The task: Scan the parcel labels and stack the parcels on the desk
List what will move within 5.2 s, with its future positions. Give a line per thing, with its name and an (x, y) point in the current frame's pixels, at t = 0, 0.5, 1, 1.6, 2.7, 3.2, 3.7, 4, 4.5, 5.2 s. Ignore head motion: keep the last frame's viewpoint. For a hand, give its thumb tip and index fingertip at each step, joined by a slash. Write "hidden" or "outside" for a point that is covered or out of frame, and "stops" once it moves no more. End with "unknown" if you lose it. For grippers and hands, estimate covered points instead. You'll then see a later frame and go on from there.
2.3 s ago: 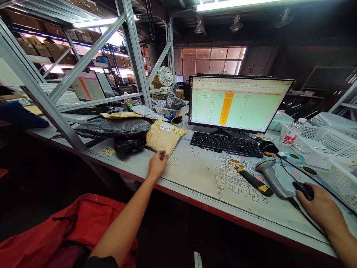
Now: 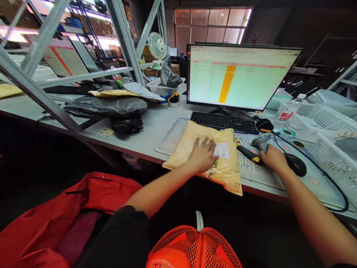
yellow padded mailer: (208, 155) (205, 155) (205, 153) (205, 155) (205, 155) (204, 156) (205, 157) (204, 156) (205, 153) (187, 147)
gray barcode scanner: (264, 146) (262, 139) (258, 128) (235, 130) (260, 139) (266, 146) stops
black and yellow utility knife: (248, 153) (248, 153) (248, 153) (248, 153) (248, 153) (248, 153) (248, 153) (248, 153) (248, 153) (253, 143)
left hand: (219, 156)/(217, 144) (244, 214)/(246, 205) (220, 171)/(219, 160) (217, 179)/(217, 157) (206, 173)/(217, 159) (208, 176)/(217, 158) (208, 176)/(216, 158) (206, 173)/(217, 158) (197, 169)/(213, 153) (168, 133)/(164, 129)

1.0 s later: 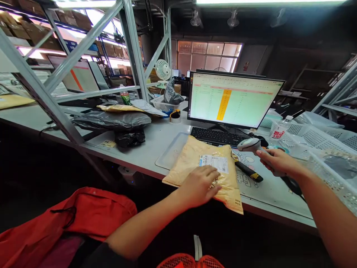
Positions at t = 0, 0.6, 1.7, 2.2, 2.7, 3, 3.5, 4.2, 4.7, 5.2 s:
yellow padded mailer: (206, 170) (206, 172) (205, 172) (205, 173) (205, 174) (205, 172) (206, 170) (187, 163) (192, 166) (192, 165)
gray barcode scanner: (254, 147) (238, 152) (257, 157) (264, 164) stops
black and yellow utility knife: (247, 170) (247, 170) (247, 170) (247, 170) (247, 170) (247, 170) (247, 170) (251, 161) (219, 157) (200, 164)
left hand: (221, 189)/(220, 177) (218, 198)/(218, 174) (207, 191)/(218, 176) (209, 194)/(217, 175) (209, 195)/(217, 175) (207, 192)/(217, 175) (198, 187)/(213, 170) (170, 149)/(166, 145) (183, 157)/(183, 157) (183, 154)/(183, 156)
right hand: (254, 151)/(265, 163) (248, 161)/(255, 167) (250, 156)/(257, 156) (236, 149)/(240, 147) (235, 149)/(239, 146) (236, 149)/(237, 145) (233, 149)/(233, 145) (249, 161)/(246, 154) (216, 158)/(213, 152) (200, 163)/(197, 160)

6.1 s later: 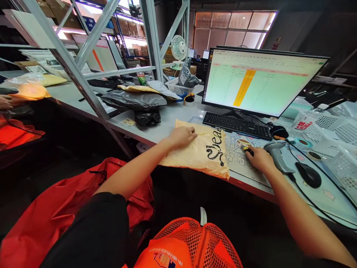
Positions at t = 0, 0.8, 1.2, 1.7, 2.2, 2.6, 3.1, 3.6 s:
yellow padded mailer: (198, 149) (198, 150) (199, 149) (198, 148) (200, 147) (202, 146) (206, 147) (193, 156)
black and yellow utility knife: (249, 150) (255, 145) (261, 161) stops
white and yellow Sbeauty bag: hidden hidden hidden hidden hidden hidden (210, 140) (193, 144)
left hand: (196, 134)/(193, 134) (196, 134)/(196, 137) (210, 136)/(205, 135) (208, 129)/(206, 133) (212, 134)/(208, 136) (204, 118)/(203, 119) (211, 115)/(205, 122) (183, 112)/(178, 116)
right hand: (246, 152)/(247, 148) (247, 142)/(247, 140) (237, 147)/(236, 142) (207, 145)/(210, 135) (206, 148)/(208, 146) (214, 159)/(216, 164) (191, 137)/(197, 141) (209, 188)/(218, 193)

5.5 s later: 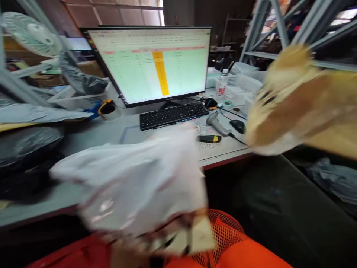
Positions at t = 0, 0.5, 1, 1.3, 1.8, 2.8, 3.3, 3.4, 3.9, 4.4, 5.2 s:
gray barcode scanner: (218, 124) (218, 124) (218, 124) (218, 124) (215, 124) (209, 140) (184, 137) (182, 140) (207, 120) (216, 125) (216, 125)
black computer mouse: (238, 126) (238, 126) (238, 126) (238, 126) (238, 126) (238, 126) (238, 126) (238, 126) (238, 126) (234, 113) (238, 127)
white and yellow Sbeauty bag: hidden hidden (137, 158) (139, 163) (110, 139) (91, 141) outside outside (125, 142) (128, 163) (122, 161)

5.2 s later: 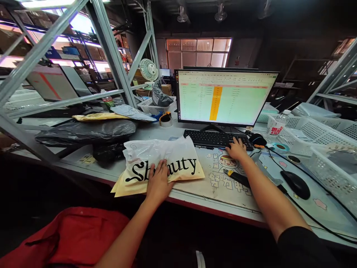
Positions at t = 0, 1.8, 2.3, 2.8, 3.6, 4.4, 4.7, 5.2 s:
yellow padded mailer: (103, 117) hidden hidden (109, 115) (165, 167) (166, 173) (161, 168) (163, 145)
gray barcode scanner: (263, 166) (263, 166) (263, 166) (263, 166) (263, 166) (263, 166) (263, 166) (256, 163)

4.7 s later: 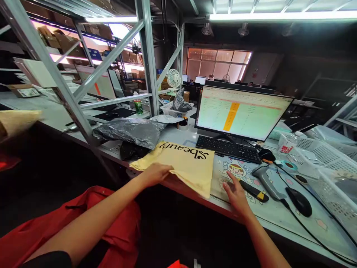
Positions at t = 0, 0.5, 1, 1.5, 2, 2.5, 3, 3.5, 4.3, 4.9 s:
yellow padded mailer: (176, 165) (184, 148) (188, 170) (181, 177) (179, 183) (179, 185) (179, 184) (178, 149) (184, 161) (188, 165)
gray barcode scanner: (268, 182) (263, 177) (268, 176) (261, 171) (271, 176) stops
black and yellow utility knife: (252, 191) (252, 191) (252, 191) (252, 191) (252, 191) (252, 191) (252, 191) (265, 171) (266, 144) (282, 212)
left hand: (169, 174)/(175, 173) (176, 132)/(179, 137) (183, 144)/(182, 152) (173, 151)/(169, 157) (171, 160)/(164, 162) (167, 158)/(163, 163) (166, 157)/(164, 160) (186, 129)/(185, 130) (195, 142)/(193, 142) (213, 146)/(209, 150)
right hand: (227, 185)/(228, 174) (260, 183)/(269, 181) (262, 188)/(260, 182) (259, 179)/(262, 178) (264, 174)/(273, 171) (240, 157)/(245, 159) (236, 164)/(239, 161) (257, 174)/(256, 167) (259, 147)/(264, 148) (234, 172)/(232, 159)

